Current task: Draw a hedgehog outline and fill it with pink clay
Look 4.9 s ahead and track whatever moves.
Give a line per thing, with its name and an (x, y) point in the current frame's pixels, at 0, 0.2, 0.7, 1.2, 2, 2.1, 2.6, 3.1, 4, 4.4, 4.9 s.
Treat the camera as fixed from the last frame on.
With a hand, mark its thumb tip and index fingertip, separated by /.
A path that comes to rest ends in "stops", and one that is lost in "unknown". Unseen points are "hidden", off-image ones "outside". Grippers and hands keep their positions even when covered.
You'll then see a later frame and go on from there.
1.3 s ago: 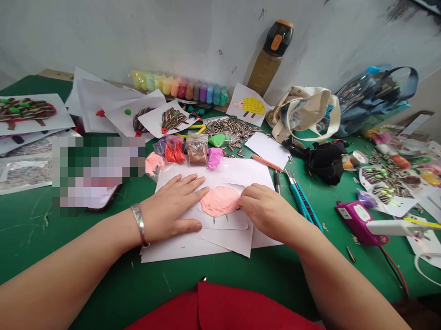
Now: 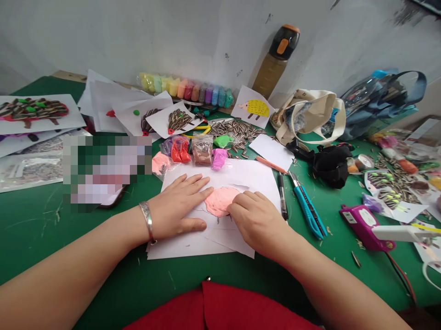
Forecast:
right hand: (238, 214)/(233, 219) (236, 216)/(229, 221) (230, 217)/(225, 222) (229, 210)/(221, 214) (224, 218)/(220, 225) (224, 220)/(219, 225) (229, 214)/(223, 218) (232, 214)/(224, 219) (235, 217)/(227, 222) (234, 217)/(226, 222) (237, 212)/(231, 219)

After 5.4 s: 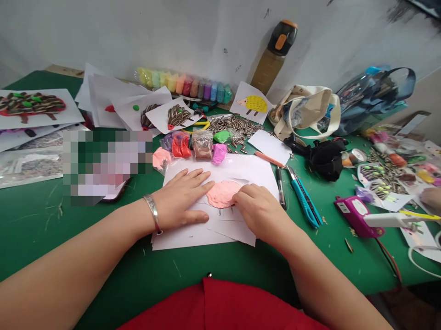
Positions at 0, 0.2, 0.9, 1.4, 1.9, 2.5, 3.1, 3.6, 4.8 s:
sunflower seed: (234, 204) (244, 197) (245, 196) (244, 195) (243, 192) (245, 190) (244, 190) (243, 187) (241, 186)
right hand: (243, 202)/(237, 208) (249, 195)/(243, 200) (252, 196)/(247, 202) (252, 195)/(246, 200) (252, 191)/(246, 196) (252, 191)/(247, 192) (250, 189)/(246, 193) (250, 187)/(246, 190) (247, 186)/(243, 187)

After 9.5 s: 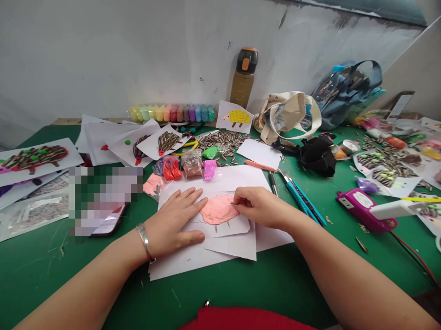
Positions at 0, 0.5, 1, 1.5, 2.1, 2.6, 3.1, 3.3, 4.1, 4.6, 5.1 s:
sunflower seed: (233, 204) (230, 198) (231, 197) (234, 204) (233, 204) (235, 199) (237, 203) (234, 203) (239, 208) (237, 211) (235, 214)

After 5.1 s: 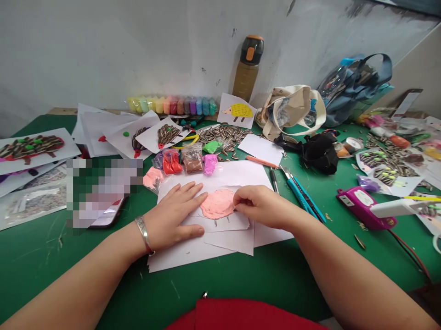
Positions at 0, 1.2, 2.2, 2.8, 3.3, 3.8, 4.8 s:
sunflower seed: (235, 209) (240, 206) (239, 203) (237, 202) stops
right hand: (242, 206)/(238, 211) (246, 203)/(242, 206) (246, 202)/(241, 205) (245, 200)/(241, 203) stops

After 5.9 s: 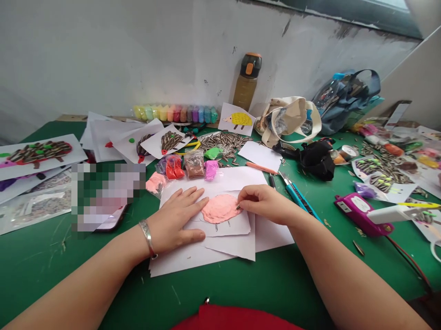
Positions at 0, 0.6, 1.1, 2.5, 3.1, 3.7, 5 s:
sunflower seed: (238, 207) (228, 197) (221, 195) (219, 194) (219, 192) (214, 197) (209, 201)
right hand: (242, 205)/(238, 208) (233, 194)/(230, 197) (226, 193)/(223, 196) (224, 192)/(221, 195) (227, 191)/(220, 192) (222, 194)/(216, 199) (215, 197)/(211, 203)

